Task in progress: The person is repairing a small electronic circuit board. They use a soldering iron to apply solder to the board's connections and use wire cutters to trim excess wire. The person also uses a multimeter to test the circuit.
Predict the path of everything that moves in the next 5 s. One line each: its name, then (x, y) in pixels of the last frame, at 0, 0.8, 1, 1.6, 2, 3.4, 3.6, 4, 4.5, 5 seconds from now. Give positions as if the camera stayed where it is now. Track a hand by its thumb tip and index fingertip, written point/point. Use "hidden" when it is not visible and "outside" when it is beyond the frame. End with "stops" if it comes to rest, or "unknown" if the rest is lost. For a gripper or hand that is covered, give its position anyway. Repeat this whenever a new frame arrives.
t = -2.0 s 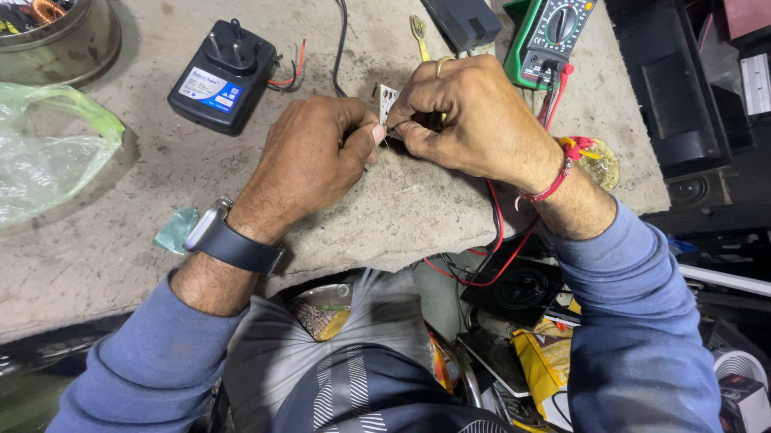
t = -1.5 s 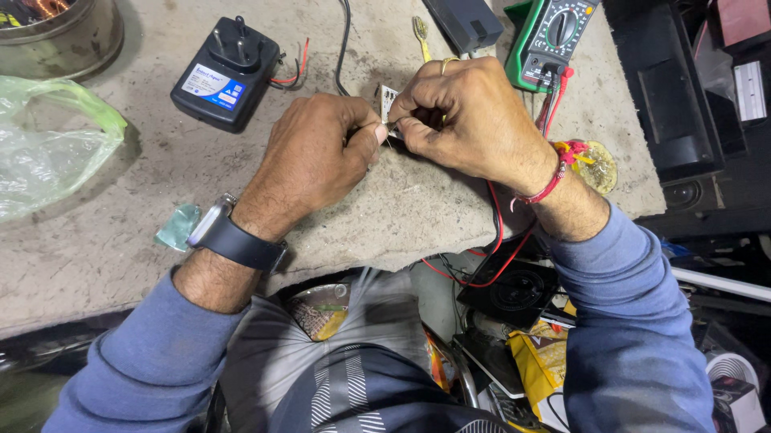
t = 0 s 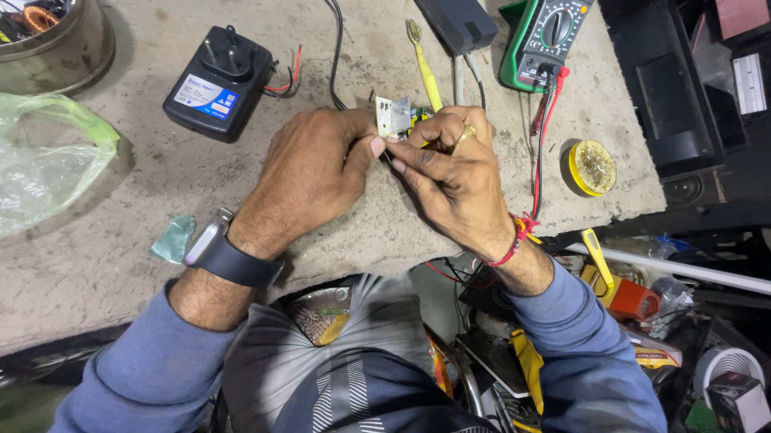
small green circuit board: (399, 118) (412, 121) (409, 124) (415, 165) (423, 172) (423, 174) (423, 176) (421, 179) (382, 186) (382, 186)
left hand: (380, 145)/(374, 148) (378, 139)/(366, 140) (384, 146)/(366, 144) (360, 199)/(354, 192) (379, 213)/(370, 202) (369, 212)/(367, 203) (367, 214)/(366, 207) (353, 213)/(371, 191) (332, 216)/(316, 209) (135, 337)/(125, 353)
right hand: (398, 167)/(390, 143) (419, 133)/(422, 88) (410, 137)/(420, 99) (446, 223)/(497, 158) (431, 179)/(423, 164) (429, 218)/(432, 182) (429, 222)/(429, 187) (440, 200)/(430, 185) (477, 214)/(479, 193) (542, 286)/(512, 299)

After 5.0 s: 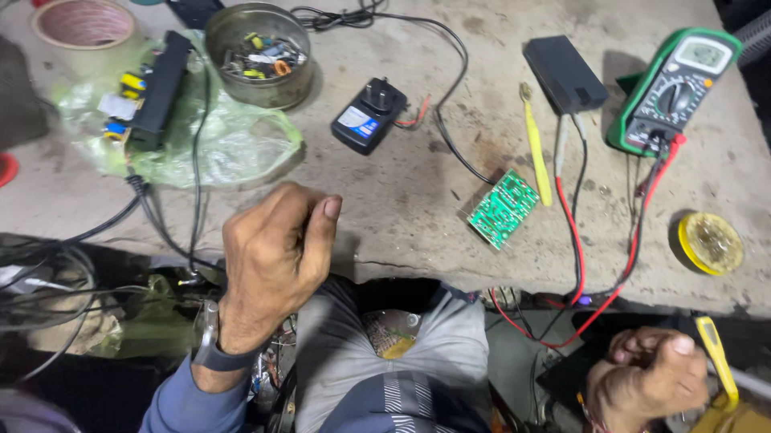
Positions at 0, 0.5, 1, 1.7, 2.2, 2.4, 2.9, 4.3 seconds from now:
red solder wire spool: (5, 170) (5, 170) (283, 227) (465, 264) (403, 283) (406, 282) (522, 226) (497, 218)
round yellow flux tin: (710, 243) (710, 243) (710, 243) (710, 243) (710, 243) (710, 243) outside (703, 229)
left hand: (338, 198)/(328, 206) (177, 131)/(184, 172) (331, 115)/(301, 91) (462, 279)/(468, 211) (462, 307)/(434, 258) (488, 310)/(459, 238) (521, 242)/(549, 167) (556, 209)/(529, 179)
right hand: (687, 356)/(637, 354) (668, 365)/(619, 364) (636, 365)/(593, 367) (486, 279)/(507, 253) (539, 291)/(525, 280) (576, 291)/(562, 261) (754, 238)/outside (600, 248)/(738, 215)

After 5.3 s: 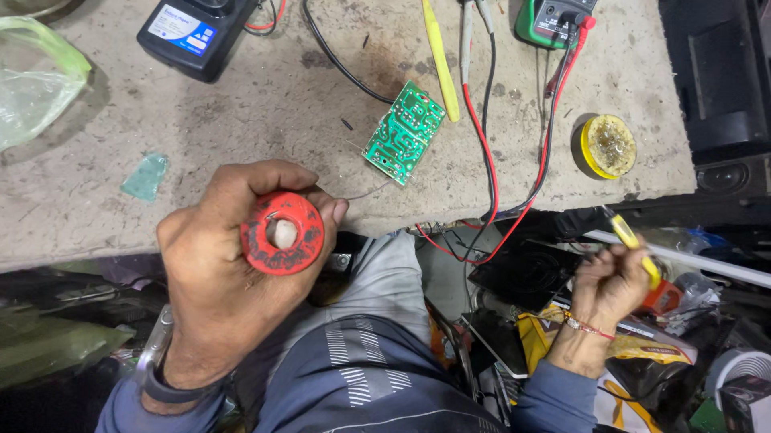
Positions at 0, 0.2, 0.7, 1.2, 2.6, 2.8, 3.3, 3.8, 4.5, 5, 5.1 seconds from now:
red solder wire spool: (283, 233) (288, 252) (325, 265) (333, 260) (339, 244) (341, 241) (332, 253) (342, 239) (317, 264) (330, 250) (331, 248)
yellow soldering iron: (630, 241) (706, 306) (615, 159) (542, 128) (508, 128) (510, 133) (518, 129) (514, 130) (523, 130) (511, 132) (509, 132)
left hand: (340, 207)/(300, 179) (342, 218)/(299, 202) (357, 222)/(326, 220) (343, 239)/(325, 213) (344, 233)/(325, 205) (346, 230)/(327, 204) (346, 235)/(321, 208) (350, 226)/(326, 201) (334, 237)/(307, 214) (345, 227)/(317, 206) (348, 224)/(319, 206)
right hand: (662, 258)/(637, 250) (749, 337)/(698, 320) (655, 146)/(621, 147) (574, 106)/(559, 114) (537, 108)/(534, 118) (538, 114)/(535, 119) (552, 111)/(544, 115) (546, 110)/(539, 118) (560, 110)/(548, 116) (541, 114)/(536, 124) (541, 113)/(533, 123)

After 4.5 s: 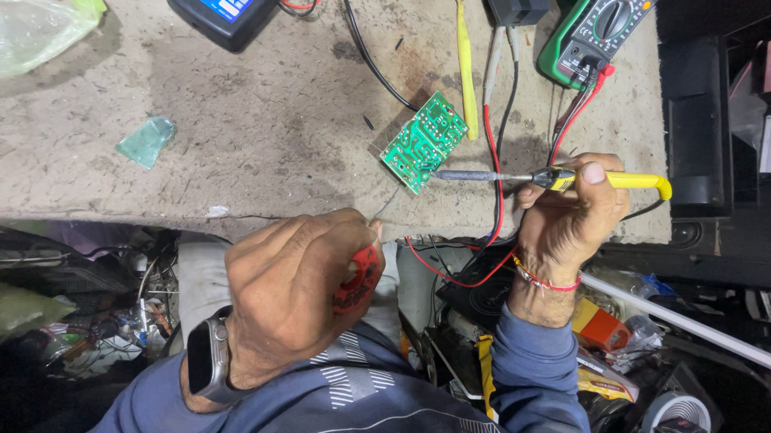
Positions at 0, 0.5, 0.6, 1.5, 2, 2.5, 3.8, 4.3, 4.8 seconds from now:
red solder wire spool: (357, 279) (372, 266) (373, 265) (377, 262) (380, 262) (383, 256) stops
yellow soldering iron: (566, 180) (554, 179) (552, 178) (552, 183) (551, 186) (552, 187) (555, 179) (558, 181) (562, 183)
left hand: (373, 251)/(362, 227) (384, 242)/(375, 221) (388, 239)/(376, 221) (389, 240)/(381, 218) (387, 245)/(384, 220) (390, 235)/(387, 215) (388, 237)/(393, 208) (387, 245)/(392, 211) (387, 246)/(390, 213)
right hand: (597, 168)/(580, 168) (578, 166)/(567, 173) (579, 166)/(565, 171) (578, 174)/(568, 178) (577, 180)/(569, 181) (577, 182)/(569, 181) (583, 170)/(574, 169) (584, 174)/(574, 173) (589, 176)/(580, 169)

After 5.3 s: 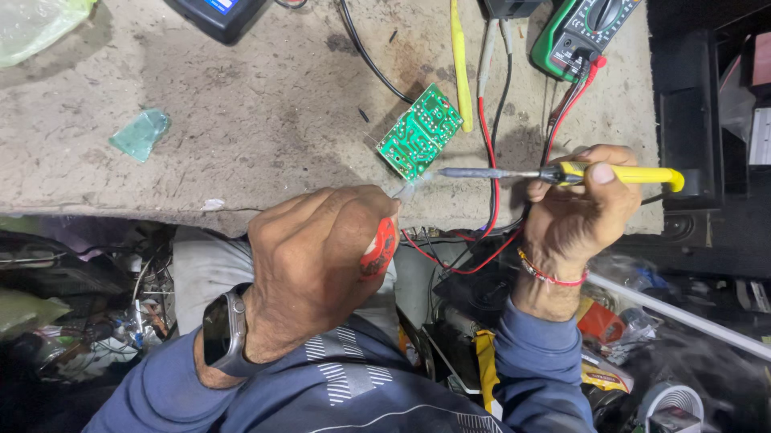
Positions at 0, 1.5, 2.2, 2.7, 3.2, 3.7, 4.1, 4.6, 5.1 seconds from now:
red solder wire spool: (378, 248) (388, 249) (393, 244) (364, 241) (317, 217) (346, 202) (348, 199) (355, 197) (359, 196)
yellow soldering iron: (577, 174) (559, 151) (554, 144) (586, 147) (755, 118) (581, 80) (538, 89) (525, 79) (516, 75)
left hand: (385, 233)/(382, 209) (387, 226)/(392, 206) (384, 226)/(393, 200) (380, 212)/(368, 207) (357, 190)/(325, 170) (376, 182)/(353, 165) (365, 181)/(351, 162) (363, 178)/(360, 161) (360, 177)/(361, 161)
right hand: (607, 168)/(595, 159) (586, 138)/(572, 140) (583, 133)/(566, 131) (621, 135)/(599, 138) outside/(759, 146) (616, 49)/(597, 71) (566, 55)/(555, 71) (547, 45)/(541, 58) (538, 42)/(528, 54)

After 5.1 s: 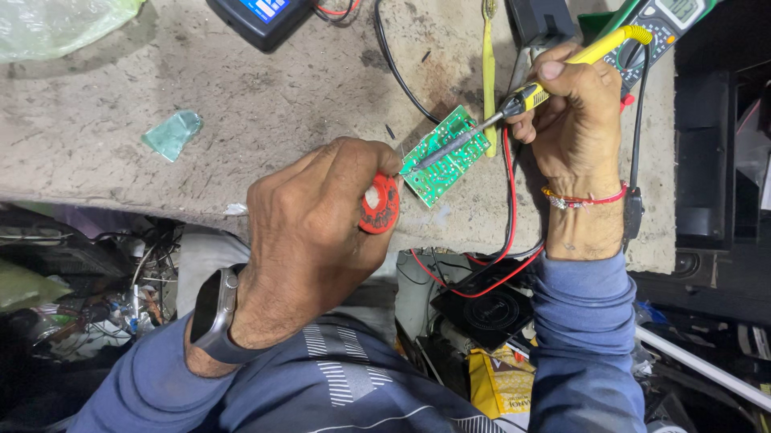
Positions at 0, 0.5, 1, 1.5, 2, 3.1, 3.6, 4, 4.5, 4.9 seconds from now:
red solder wire spool: (378, 203) (376, 206) (370, 205) (374, 207) (366, 209) (379, 207) (388, 211) (360, 199) (361, 192) (344, 167)
yellow soldering iron: (532, 96) (534, 96) (546, 92) (540, 95) (705, 18) (529, 60) (528, 62) (538, 54) (547, 48) (627, 84)
left hand: (380, 185)/(384, 169) (377, 186)/(383, 168) (371, 188)/(374, 171) (372, 191)/(380, 167) (375, 187)/(372, 170) (377, 196)/(377, 168) (380, 190)/(385, 175) (355, 180)/(362, 155) (365, 171)/(366, 151) (370, 159)/(355, 128)
right hand: (556, 66)/(545, 77) (557, 68)/(544, 78) (570, 63)/(554, 79) (566, 65)/(548, 82) outside/(714, 12) (554, 20)/(537, 34) (558, 13)/(543, 40) (572, 14)/(553, 29) outside/(566, 17) (685, 46)/(650, 71)

